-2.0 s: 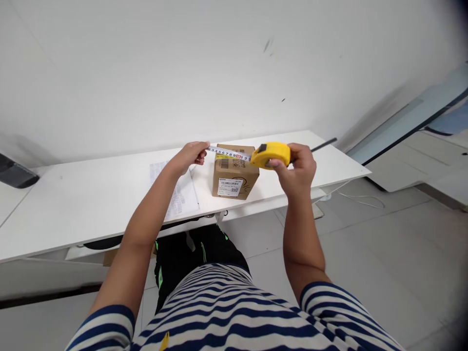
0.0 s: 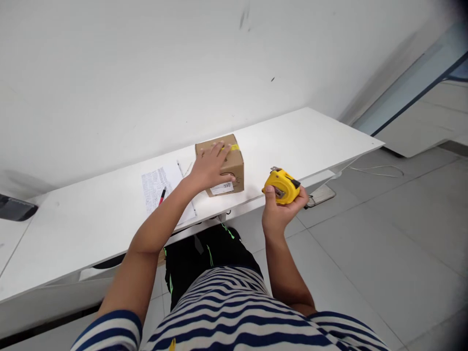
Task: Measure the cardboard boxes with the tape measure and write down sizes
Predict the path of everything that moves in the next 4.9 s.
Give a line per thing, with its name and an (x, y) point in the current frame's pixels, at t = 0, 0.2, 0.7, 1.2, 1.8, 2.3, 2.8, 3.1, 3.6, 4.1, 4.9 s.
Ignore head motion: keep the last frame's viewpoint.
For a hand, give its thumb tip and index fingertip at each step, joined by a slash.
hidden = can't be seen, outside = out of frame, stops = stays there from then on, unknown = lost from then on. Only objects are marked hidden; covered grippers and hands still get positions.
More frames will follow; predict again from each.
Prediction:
brown cardboard box: (221, 165) (206, 167) (228, 182) stops
yellow tape measure: (282, 185) (286, 187) (251, 152) (230, 162) (267, 155) (268, 156) (236, 187) (148, 183) (115, 214) (157, 186) (170, 185)
red and black pen: (162, 196) (162, 196) (162, 196) (162, 196) (162, 196) (162, 196) (162, 196) (162, 196) (162, 196) (193, 194) (192, 204)
left hand: (235, 179)/(230, 148) (202, 175)/(189, 155) (211, 184)/(198, 164) (207, 162)/(202, 177) (208, 166)/(201, 178) (207, 166)/(203, 178) (196, 182)/(189, 197) (118, 181)/(156, 182) (91, 207)/(117, 206) (146, 173)/(154, 181) (177, 184)/(169, 176)
right hand: (267, 187)/(291, 183) (282, 182)/(297, 187) (243, 165)/(251, 138) (228, 177)/(229, 142) (265, 164)/(272, 145) (265, 165)/(273, 145) (230, 204)/(242, 171) (144, 191)/(132, 173) (171, 202)/(158, 200) (176, 191)/(182, 193) (174, 205)/(191, 210)

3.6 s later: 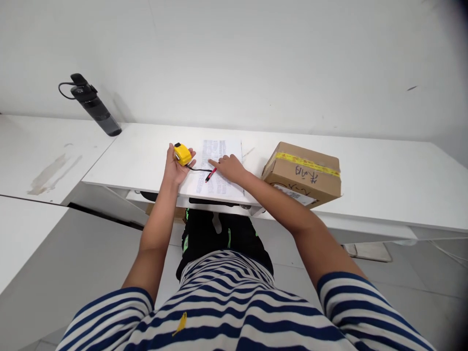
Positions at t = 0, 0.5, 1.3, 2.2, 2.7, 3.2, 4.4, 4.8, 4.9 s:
yellow tape measure: (182, 154) (218, 148) (228, 153) (229, 154) (228, 153) (228, 153) (221, 149) (236, 137) (263, 148)
red and black pen: (211, 174) (253, 169) (248, 178) (250, 179) (250, 178) (249, 177) (240, 172) (236, 171) (235, 171)
left hand: (170, 139)/(184, 149) (218, 131)/(216, 143) (235, 155)/(230, 145) (234, 156)/(231, 145) (234, 154)/(231, 143) (234, 155)/(233, 144) (230, 147)/(222, 139) (233, 130)/(232, 113) (254, 137)/(258, 117)
right hand: (222, 168)/(211, 162) (240, 159)/(238, 165) (231, 171)/(241, 184) (233, 171)/(242, 184) (234, 171)/(242, 184) (234, 170)/(240, 183) (235, 169)/(232, 167) (238, 165)/(247, 144) (252, 164)/(251, 145)

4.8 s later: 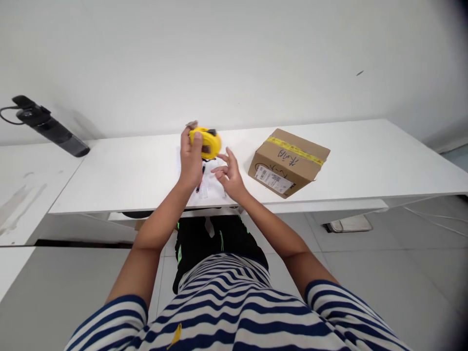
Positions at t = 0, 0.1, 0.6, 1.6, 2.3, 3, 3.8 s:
yellow tape measure: (206, 142) (233, 151) (270, 191) (363, 158) (357, 164) (278, 173) (282, 171)
left hand: (201, 136)/(198, 119) (220, 143)/(221, 122) (259, 172)/(256, 177) (274, 121)/(266, 125) (279, 126)/(261, 140) (308, 125)/(293, 132) (309, 127)/(293, 133)
right hand: (213, 171)/(220, 147) (224, 170)/(223, 149) (259, 203)/(267, 186) (361, 167)/(380, 149) (353, 171)/(369, 157) (271, 174)/(298, 173) (274, 172)/(301, 172)

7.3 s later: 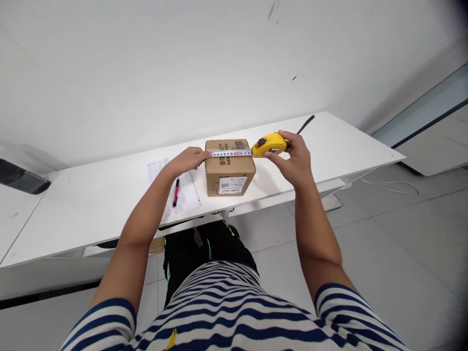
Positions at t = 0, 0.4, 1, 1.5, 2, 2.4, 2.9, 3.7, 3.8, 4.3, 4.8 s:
yellow tape measure: (269, 146) (222, 190) (148, 182) (146, 184) (152, 181) (153, 181) (155, 181) (156, 181) stops
red and black pen: (175, 192) (175, 192) (175, 192) (175, 192) (171, 204) (196, 203) stops
left hand: (214, 151)/(199, 163) (193, 184)/(188, 199) (131, 180)/(153, 179) (129, 184)/(151, 180) (134, 180)/(154, 176) (136, 181)/(155, 177) (139, 180)/(156, 177) (140, 180)/(156, 178) (140, 180)/(157, 178) (140, 179)/(159, 178) (141, 178)/(161, 178)
right hand: (262, 155)/(276, 133) (216, 205)/(230, 176) (175, 175)/(165, 166) (185, 191)/(170, 187) (184, 193)/(181, 191) (180, 202)/(186, 206) (180, 204)/(196, 208) stops

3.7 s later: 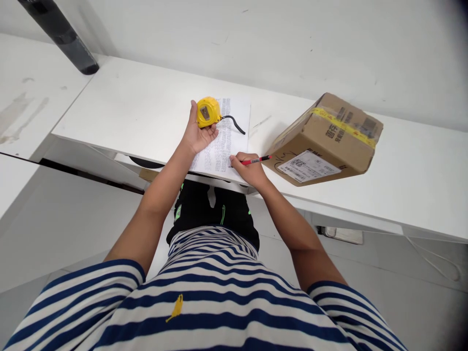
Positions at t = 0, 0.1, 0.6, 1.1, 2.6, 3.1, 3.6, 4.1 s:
yellow tape measure: (208, 112) (208, 112) (210, 111) (211, 112) (211, 112) (201, 105) (290, 139) (380, 173)
red and black pen: (254, 160) (254, 159) (255, 161) (254, 160) (253, 159) (243, 163) (262, 158) (318, 142)
left hand: (191, 100)/(210, 108) (191, 100)/(211, 108) (191, 99)/(212, 110) (192, 99)/(213, 111) (196, 95)/(213, 112) (186, 89)/(206, 106) (295, 114)/(278, 128) (425, 131)/(335, 157)
right hand: (227, 154)/(242, 167) (227, 153)/(241, 167) (228, 153)/(242, 167) (229, 152)/(244, 167) (232, 153)/(247, 166) (227, 152)/(224, 152) (260, 163)/(305, 131) (346, 185)/(379, 155)

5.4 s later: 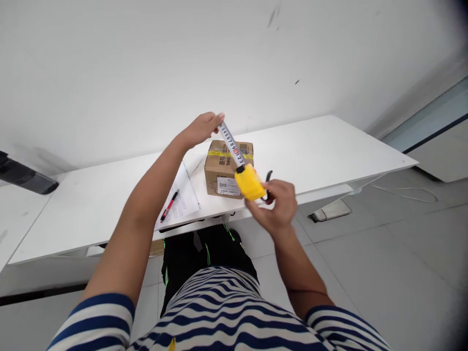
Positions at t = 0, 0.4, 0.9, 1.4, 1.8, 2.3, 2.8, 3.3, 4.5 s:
yellow tape measure: (249, 182) (217, 176) (218, 176) (221, 176) (247, 185) (275, 187) (272, 177) (229, 191) (265, 153)
left hand: (225, 117)/(219, 131) (239, 134)/(226, 140) (236, 137)/(223, 139) (235, 133)/(222, 142) (249, 142)/(238, 151) (232, 179)/(228, 146) (217, 196)/(201, 170) (215, 195)/(210, 205) (212, 158)/(198, 172)
right hand: (247, 192)/(259, 183) (214, 183)/(220, 161) (211, 180)/(222, 163) (212, 180)/(226, 161) (228, 191)/(262, 177) (255, 191)/(288, 184) (268, 174)/(277, 175) (224, 207)/(228, 174) (262, 162)/(263, 139)

